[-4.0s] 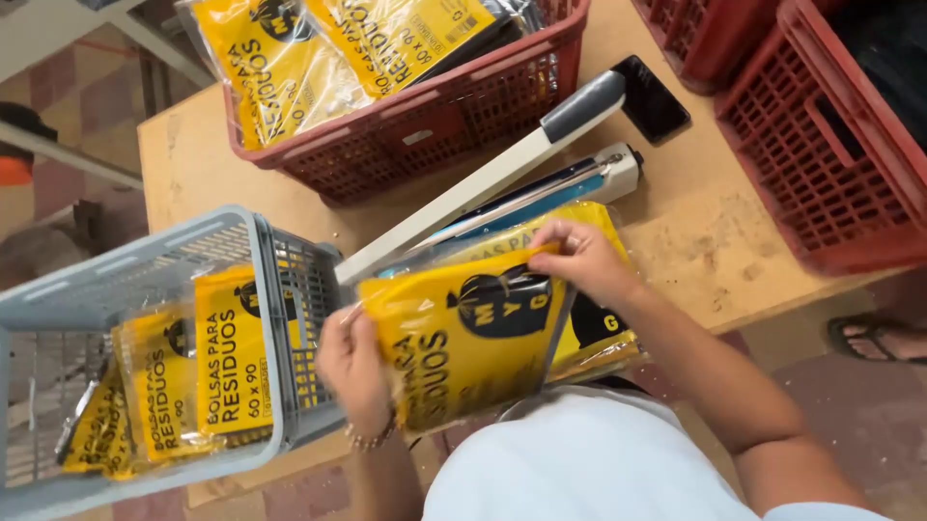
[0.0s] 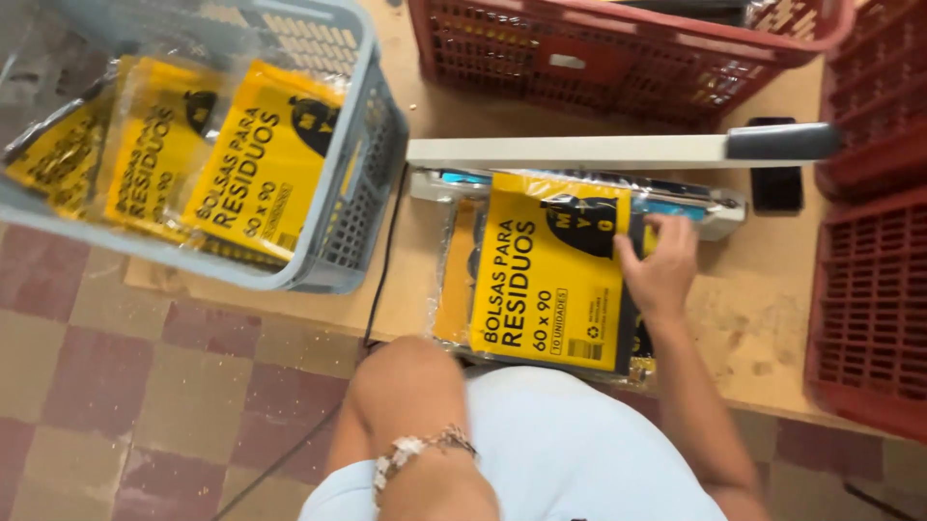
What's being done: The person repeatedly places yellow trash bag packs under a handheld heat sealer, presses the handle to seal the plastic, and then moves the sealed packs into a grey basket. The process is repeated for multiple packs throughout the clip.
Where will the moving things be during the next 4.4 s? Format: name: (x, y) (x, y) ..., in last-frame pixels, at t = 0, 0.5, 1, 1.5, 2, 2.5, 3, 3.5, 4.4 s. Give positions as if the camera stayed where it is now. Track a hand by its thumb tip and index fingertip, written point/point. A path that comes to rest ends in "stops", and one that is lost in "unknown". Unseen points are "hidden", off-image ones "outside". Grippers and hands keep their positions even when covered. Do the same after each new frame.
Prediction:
yellow 60x90 trash bag pack: (558, 275) (544, 283) (721, 321) (741, 314) (738, 331) stops
yellow 60x90 trash bag pack: (268, 159) (268, 159) (268, 159) (268, 159) (290, 170) (250, 128) (442, 182) (578, 297) (561, 282)
left hand: outside (521, 297)/(506, 265) (508, 310)/(510, 284) (249, 131)/(215, 110) (248, 102)/(231, 112) (163, 45)/(174, 61) (285, 211)/(271, 229) (493, 229)/(493, 236) (471, 212)/(477, 227)
right hand: (617, 240)/(642, 222) (600, 281)/(612, 283) (780, 326)/(816, 314) (700, 301)/(731, 296) (650, 301)/(668, 292) (563, 285)/(564, 274) (471, 285)/(517, 206) (634, 279)/(646, 286) (600, 106)/(636, 102)

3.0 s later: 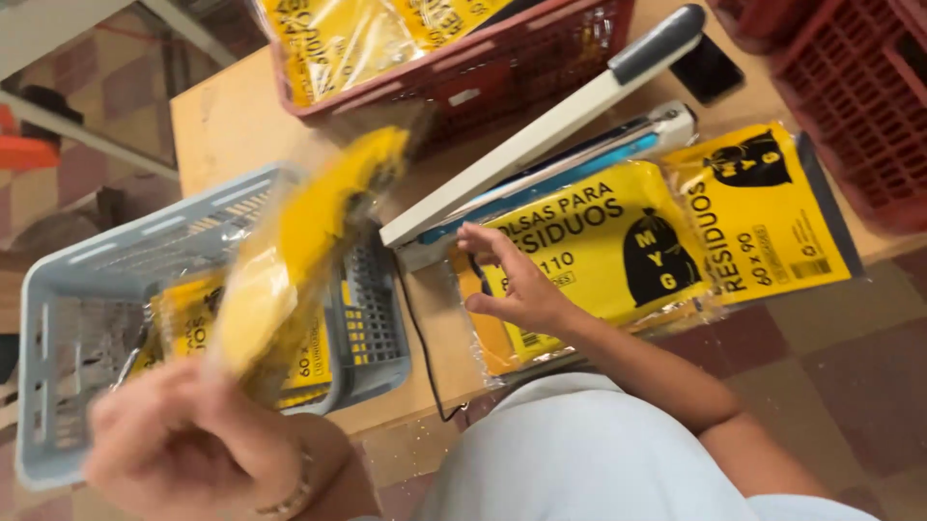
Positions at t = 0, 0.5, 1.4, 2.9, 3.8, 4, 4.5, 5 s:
yellow 60x90 trash bag pack: (304, 253) (573, 269) (560, 266) (562, 269) (562, 251) (648, 242) (750, 213) (764, 211)
yellow 60x90 trash bag pack: (301, 347) (301, 347) (301, 347) (301, 347) (301, 347) (301, 347) (301, 347) (304, 300)
white heat sealer with grey-tipped handle: (539, 133) (539, 133) (530, 141) (528, 170) (524, 134) stops
left hand: (246, 334)/(248, 353) (474, 257)/(479, 262) (454, 253)/(466, 262) (496, 242)/(481, 256) (515, 251)/(516, 257) (535, 248)/(533, 242) (298, 298)/(303, 307) (239, 275)/(219, 281)
right hand: (461, 311)/(464, 229) (612, 225)/(627, 225) (490, 113)/(517, 92) (510, 156)/(544, 146) (612, 234)/(621, 212) (692, 208)/(735, 180) (729, 192)/(773, 163) (671, 217)/(696, 198)

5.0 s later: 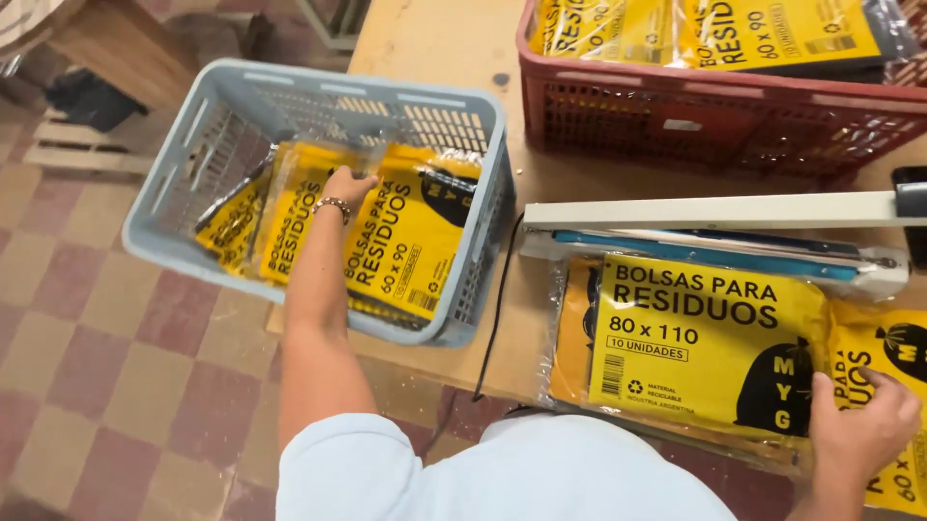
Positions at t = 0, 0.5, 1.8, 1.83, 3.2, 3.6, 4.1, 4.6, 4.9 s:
yellow 60x90 trash bag pack: (413, 232) (409, 225) (679, 365) (681, 363) (658, 347) (660, 357) (672, 351) (658, 347) (695, 371)
white heat sealer with grey-tipped handle: (739, 211) (739, 211) (739, 211) (739, 211) (702, 241) (691, 243) (691, 239) (707, 234) (753, 217)
left hand: (377, 179)/(352, 172) (363, 150)/(361, 161) (616, 285)/(608, 289) (615, 282)/(608, 285) (576, 263)/(582, 280) (615, 288)/(599, 304) (640, 290)/(614, 305) (618, 283)/(608, 302) (666, 326)/(672, 316)
right hand: (826, 375)/(867, 374) (745, 371)/(756, 359) (773, 301)/(778, 305) (776, 297)/(778, 301) (716, 213)/(734, 226) (707, 218)/(731, 231) (713, 218)/(741, 234) (718, 209)/(747, 216) (740, 273)/(714, 218)

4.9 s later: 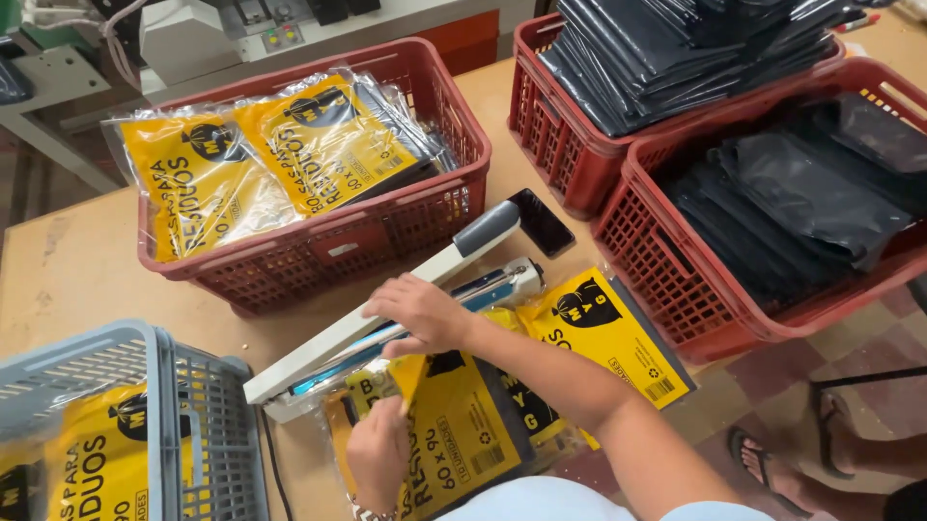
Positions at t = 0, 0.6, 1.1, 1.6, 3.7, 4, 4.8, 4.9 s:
yellow 60x90 trash bag pack: (452, 427) (503, 415) (566, 369) (599, 346) stops
yellow 60x90 trash bag pack: (109, 460) (109, 460) (109, 460) (109, 460) hidden (361, 452) (439, 419) (440, 415)
left hand: (399, 413)/(400, 401) (432, 453)/(438, 448) (441, 408)/(434, 401) (94, 491)/(88, 500) unknown
right hand: (384, 356)/(366, 317) (585, 376)/(579, 334) (609, 361)/(613, 346) (606, 325)/(634, 302) (479, 312)/(487, 232) (461, 455)/(420, 385) (465, 317)/(466, 315) (466, 310)/(467, 309)

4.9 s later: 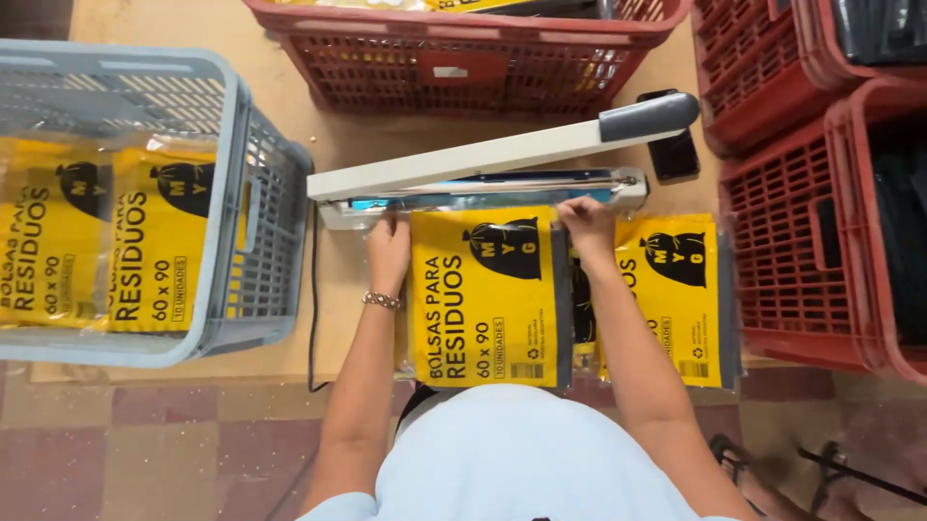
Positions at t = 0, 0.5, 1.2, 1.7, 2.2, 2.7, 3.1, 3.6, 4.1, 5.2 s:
yellow 60x90 trash bag pack: (490, 297) (493, 284) (492, 288) (495, 291) (491, 284) (493, 284) (500, 287) (641, 306) (660, 293) (670, 317)
white heat sealer with grey-tipped handle: (500, 152) (500, 152) (483, 181) (480, 178) (476, 178) (493, 173) (490, 160) stops
left hand: (405, 219)/(410, 219) (404, 212)/(406, 216) (404, 213)/(405, 221) (436, 235)/(424, 245) (446, 230)/(427, 243) (447, 239)/(427, 250) (448, 257)/(430, 280) (361, 301)/(350, 312) (132, 192)/(100, 185) (98, 157)/(87, 168)
right hand: (558, 207)/(559, 206) (558, 192)/(570, 188) (487, 154)/(513, 167) (482, 155)/(516, 172) (483, 153)/(520, 174) (497, 133)/(506, 133) (542, 242)/(579, 213) (680, 301)/(715, 281) (654, 289)/(695, 273) (572, 280)/(584, 264)

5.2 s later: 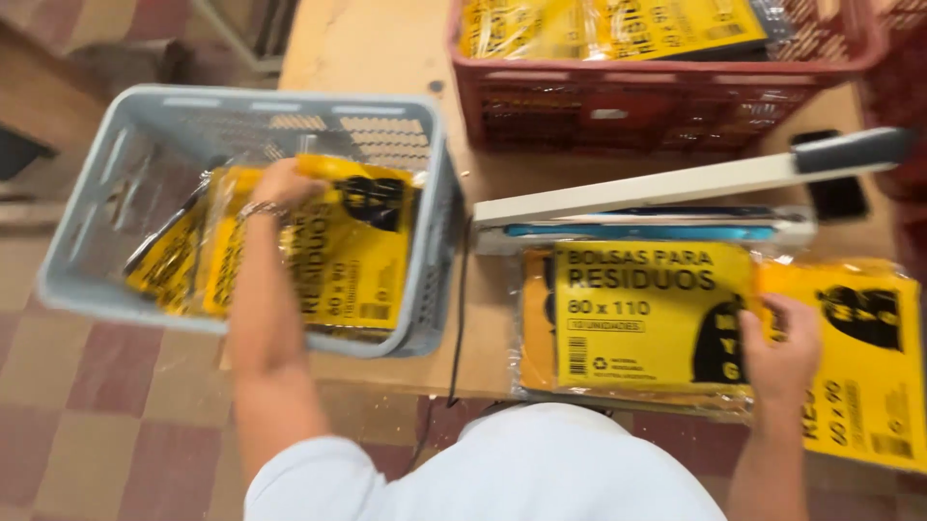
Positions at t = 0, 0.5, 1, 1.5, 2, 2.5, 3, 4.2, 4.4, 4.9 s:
yellow 60x90 trash bag pack: (352, 243) (439, 200) (623, 319) (614, 329) (604, 329) (601, 328) (612, 323) (612, 333) (612, 329) (619, 326)
white heat sealer with grey-tipped handle: (684, 184) (684, 184) (684, 184) (684, 184) (684, 184) (684, 184) (684, 184) (636, 216) stops
left hand: (321, 184)/(313, 193) (375, 267)/(382, 282) (585, 275)/(575, 266) (579, 272)/(567, 273) (543, 261)/(536, 270) (534, 259)/(528, 268) (537, 249)/(533, 256) (552, 257)/(543, 272) (574, 269)/(557, 284) (596, 278)/(565, 289)
right hand: (745, 313)/(759, 297) (644, 318)/(668, 246) (705, 318)/(706, 301) (684, 298)/(683, 292) (695, 243)/(693, 248) (691, 244)/(689, 245) (694, 239)/(708, 234) (640, 189)/(659, 209) stops

